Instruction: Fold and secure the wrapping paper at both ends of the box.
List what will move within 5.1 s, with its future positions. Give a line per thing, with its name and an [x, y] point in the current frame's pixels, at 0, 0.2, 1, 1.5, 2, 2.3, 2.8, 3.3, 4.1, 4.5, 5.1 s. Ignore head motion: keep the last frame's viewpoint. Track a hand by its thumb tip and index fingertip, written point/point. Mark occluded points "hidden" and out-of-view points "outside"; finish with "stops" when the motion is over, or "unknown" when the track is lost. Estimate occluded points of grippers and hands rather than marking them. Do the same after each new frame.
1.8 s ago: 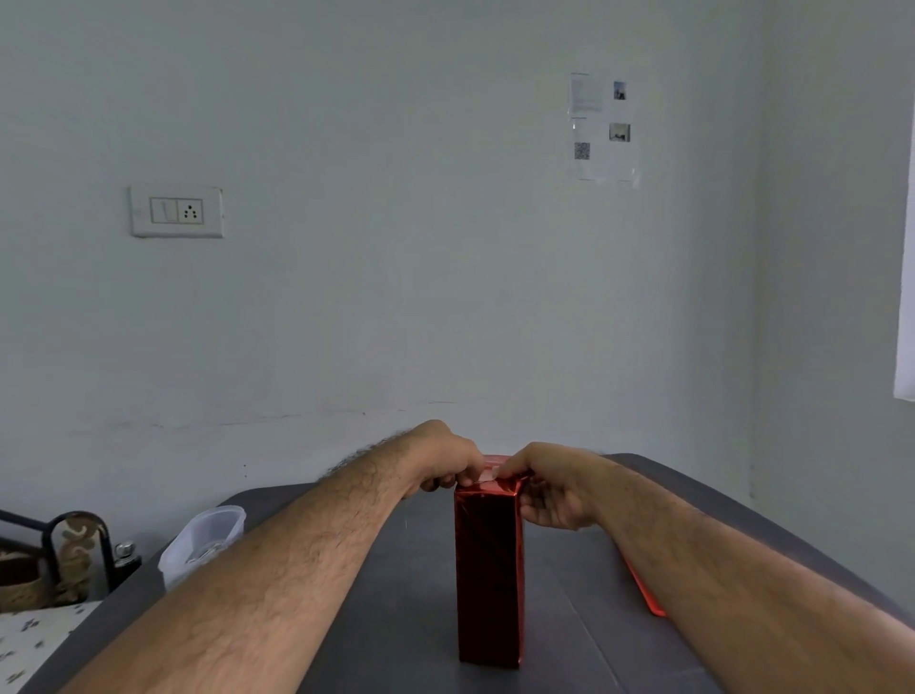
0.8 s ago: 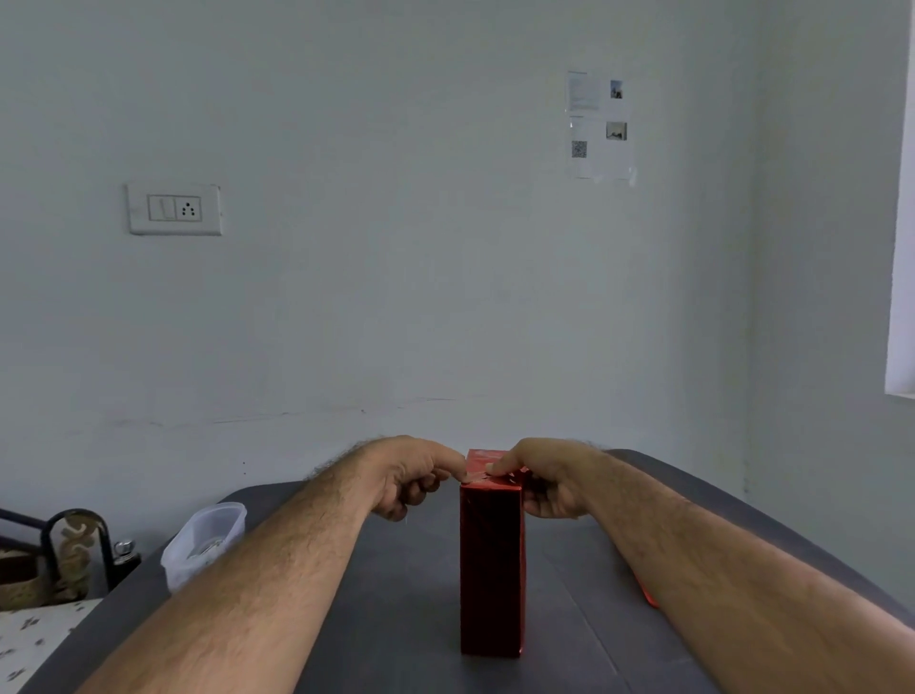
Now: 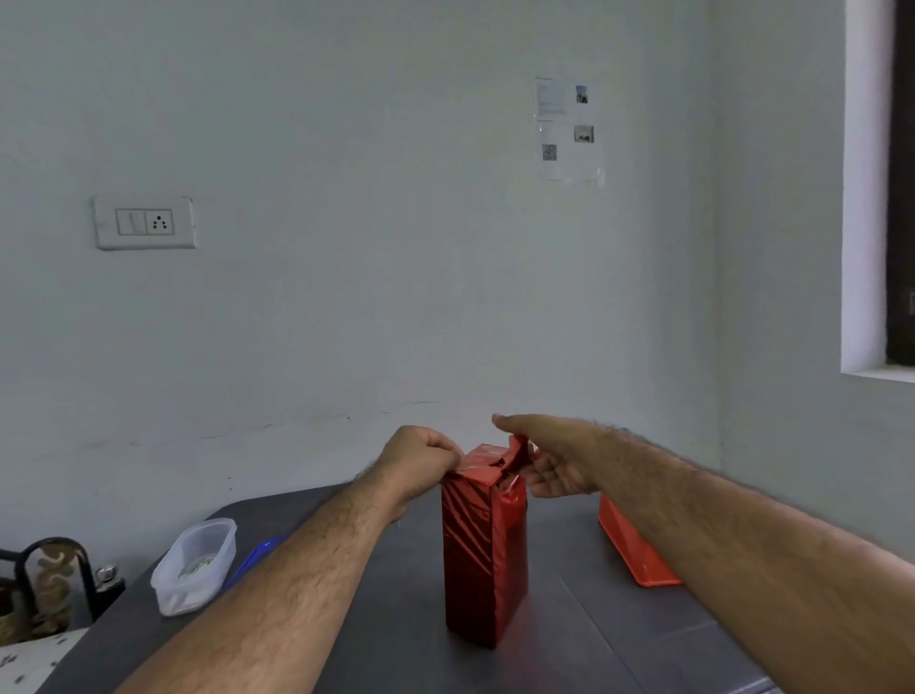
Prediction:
red foil-wrapped box: [485, 547] [487, 547] [490, 549] [492, 526] [492, 526] [492, 526] [492, 526] [492, 526] [492, 526] [501, 540] [496, 523]
left hand: [457, 460]/[462, 459] [478, 439]/[478, 442] [546, 475]/[476, 431] [636, 499]/[632, 494] [649, 528]/[646, 523] [653, 531]/[648, 530] [651, 531]/[642, 525] [644, 431]/[656, 444] [477, 395]/[483, 389] [475, 460]/[438, 414] [462, 460]/[417, 387]
right hand: [496, 420]/[514, 459] [521, 396]/[536, 447] [595, 449]/[606, 473] [668, 509]/[666, 509] [660, 513]/[657, 504] [669, 518]/[662, 511] [668, 562]/[676, 558] [639, 435]/[646, 437] [557, 363]/[566, 403] [477, 476]/[527, 434] [500, 456]/[491, 425]

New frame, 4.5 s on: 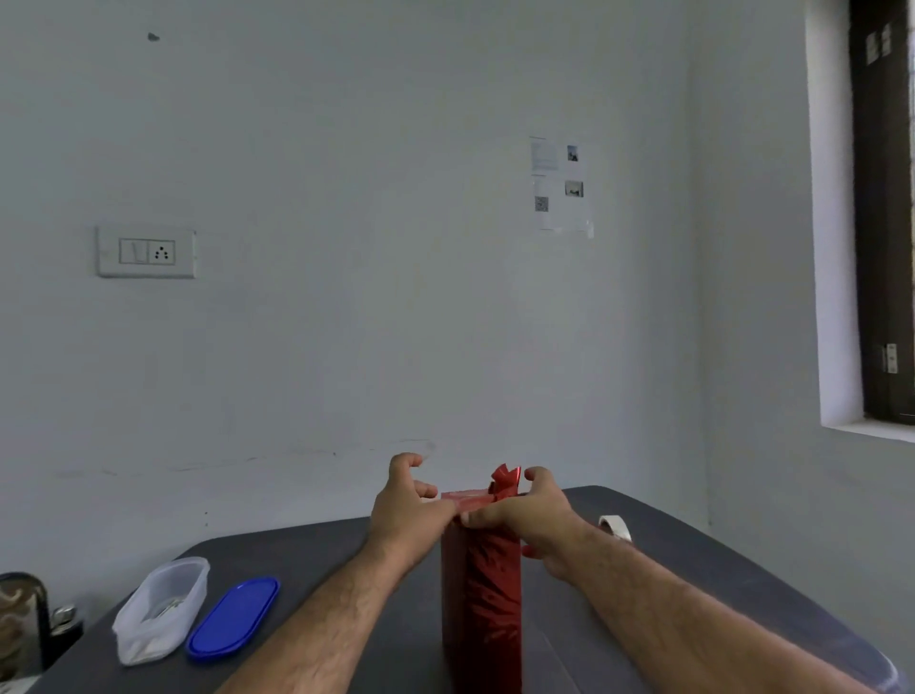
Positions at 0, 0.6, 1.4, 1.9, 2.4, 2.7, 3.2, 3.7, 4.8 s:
red foil-wrapped box: [482, 590] [477, 571] [475, 571] [474, 569] [479, 578] [478, 586] stops
left hand: [458, 505]/[424, 456] [446, 504]/[404, 427] [449, 473]/[393, 412] [472, 483]/[420, 400] [471, 488]/[441, 397] [467, 477]/[436, 390] [468, 504]/[449, 407] [453, 502]/[443, 424] [468, 491]/[472, 462]
right hand: [460, 522]/[511, 479] [484, 501]/[476, 468] [474, 474]/[475, 450] [481, 473]/[481, 450] [488, 494]/[483, 463] [493, 513]/[483, 471] [482, 533]/[473, 497] [483, 527]/[481, 510] [499, 530]/[490, 496]

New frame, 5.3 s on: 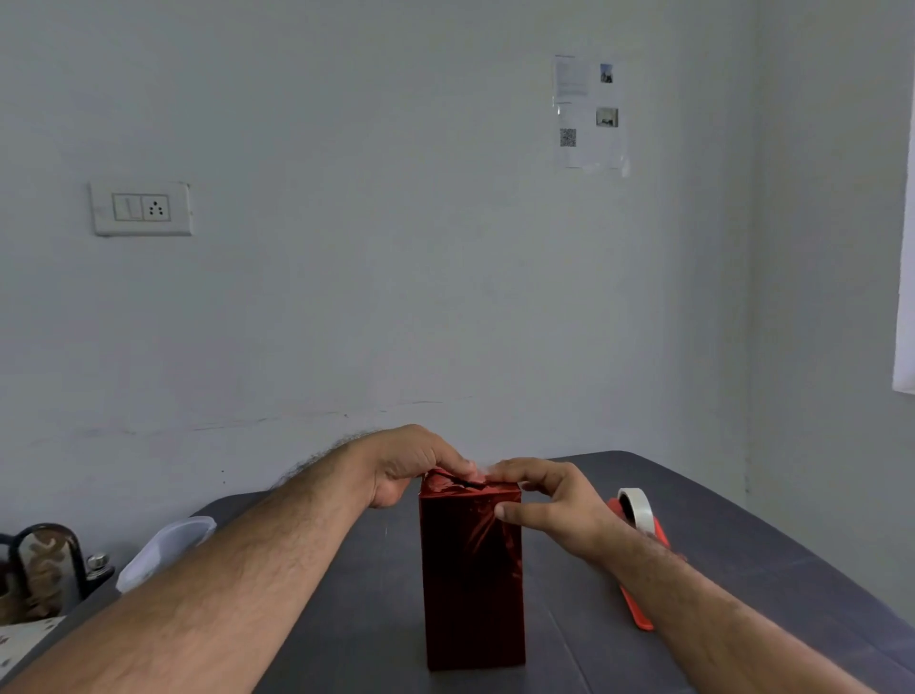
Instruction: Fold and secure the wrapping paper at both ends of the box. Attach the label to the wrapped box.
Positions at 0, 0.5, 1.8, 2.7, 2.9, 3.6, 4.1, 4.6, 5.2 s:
red foil-wrapped box: [473, 569] [472, 569] [474, 571] [469, 563] [462, 581] [467, 605] [459, 557] stops
left hand: [481, 482]/[477, 481] [480, 485]/[477, 485] [471, 499]/[467, 475] [429, 468]/[429, 467] [422, 500]/[426, 497] [413, 528]/[421, 538] [340, 520]/[342, 503] [135, 557]/[142, 543] [133, 562]/[144, 546]
right hand: [497, 509]/[489, 473] [497, 510]/[488, 479] [498, 489]/[486, 474] [475, 482]/[472, 486] [476, 504]/[466, 523] [491, 523]/[486, 529] [383, 509]/[394, 492] [186, 532]/[180, 529] [161, 570]/[174, 562]

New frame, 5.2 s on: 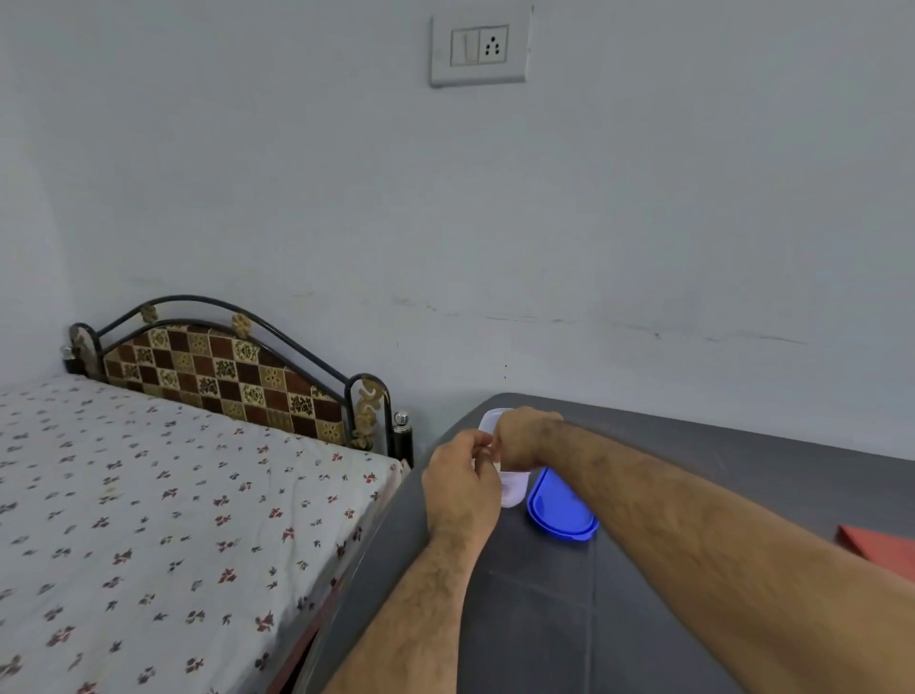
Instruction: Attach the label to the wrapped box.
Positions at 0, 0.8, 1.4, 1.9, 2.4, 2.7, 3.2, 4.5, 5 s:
gift label sticker: hidden hidden [574, 440] [660, 503] [719, 480] [751, 498] [824, 572] [827, 579] [801, 574]
left hand: [479, 447]/[486, 434] [479, 449]/[486, 434] [553, 444]/[558, 421] [664, 523]/[661, 508] [711, 499]/[721, 502] [734, 514]/[758, 520] [818, 566]/[830, 554] [841, 549]/[806, 479] [815, 544]/[799, 493]
right hand: [494, 461]/[506, 458] [494, 461]/[506, 464] [585, 436]/[580, 427] [677, 534]/[654, 504] [727, 517]/[719, 506] [748, 533]/[748, 533] [824, 572]/[834, 570] [902, 566]/[851, 536] [864, 563]/[838, 571]

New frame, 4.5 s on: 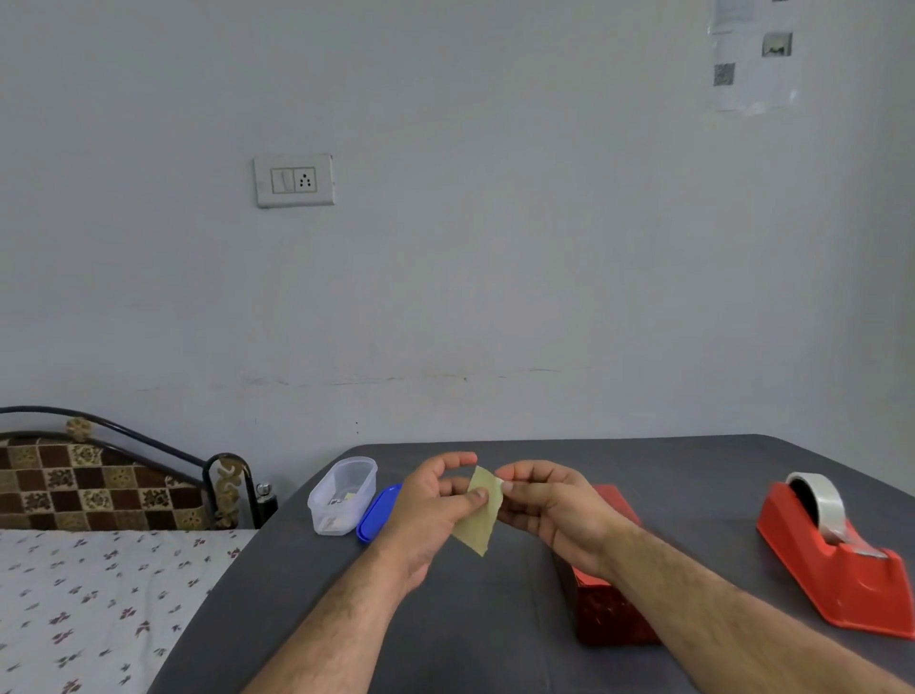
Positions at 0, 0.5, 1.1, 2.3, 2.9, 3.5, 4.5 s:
gift label sticker: [480, 509] [465, 510] [483, 510] [539, 487] [525, 486] [544, 470] [571, 466]
yellow label backing paper: hidden hidden hidden [438, 572] [466, 563] stops
left hand: [485, 491]/[474, 457] [473, 492]/[467, 466] [487, 489]/[490, 489] [440, 557]/[434, 557] [535, 476]/[527, 486] [512, 463]/[520, 466] [539, 469]/[540, 473]
right hand: [502, 491]/[493, 483] [488, 494]/[480, 503] [492, 489]/[489, 498] [557, 467]/[554, 473] [545, 471]/[546, 484] [561, 453]/[564, 467] [616, 484]/[609, 468]

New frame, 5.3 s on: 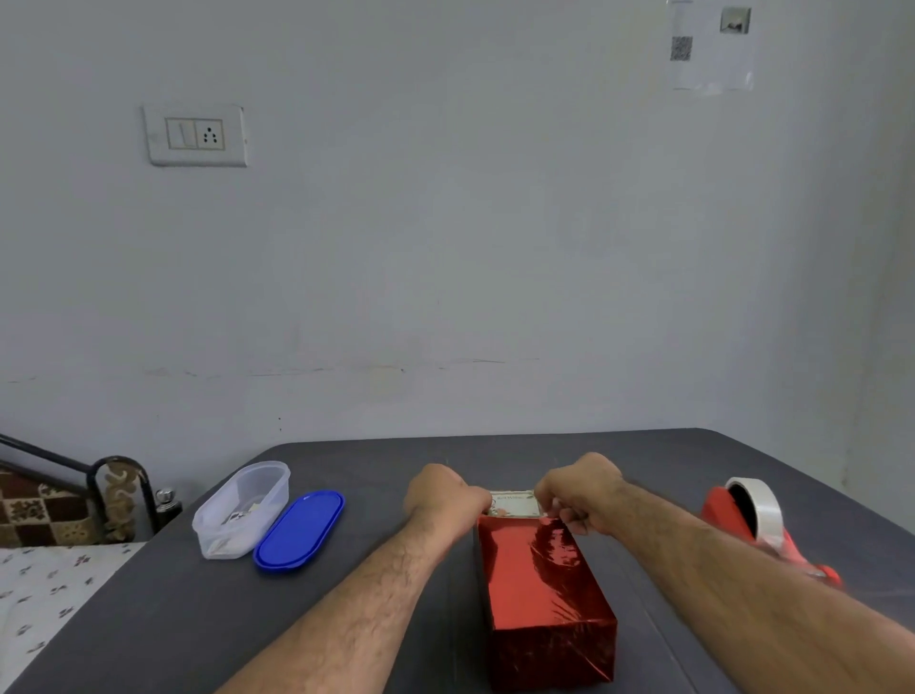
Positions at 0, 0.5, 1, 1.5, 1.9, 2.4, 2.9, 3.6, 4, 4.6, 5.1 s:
yellow label backing paper: [339, 629] [339, 629] [339, 629] [339, 629] [321, 652] hidden hidden hidden hidden hidden hidden
blue oval lid: [299, 529] [299, 529] [299, 529] [299, 529] [299, 529] [294, 528] [298, 492] [247, 490] [261, 499] [252, 503] [250, 506]
clear plastic container: [240, 509] [240, 509] [240, 509] [240, 509] [240, 509] [248, 504] [252, 501] [254, 521] [254, 533] [251, 539] hidden
left hand: [479, 508]/[476, 510] [484, 515]/[469, 508] [495, 516]/[497, 505] [385, 531]/[396, 518] [344, 621]/[344, 612] [236, 536]/[208, 497] [249, 529]/[208, 504] [234, 531]/[182, 491] [257, 531]/[207, 503] [253, 511]/[211, 485] [249, 513]/[223, 504]
right hand: [550, 517]/[549, 510] [546, 515]/[555, 504] [504, 532]/[525, 497] [453, 520]/[462, 508] [379, 575]/[379, 586] [257, 554]/[298, 548] [289, 512]/[320, 488] [203, 528]/[197, 500] [234, 488]/[273, 461] [234, 486]/[252, 458] [226, 489]/[247, 467]

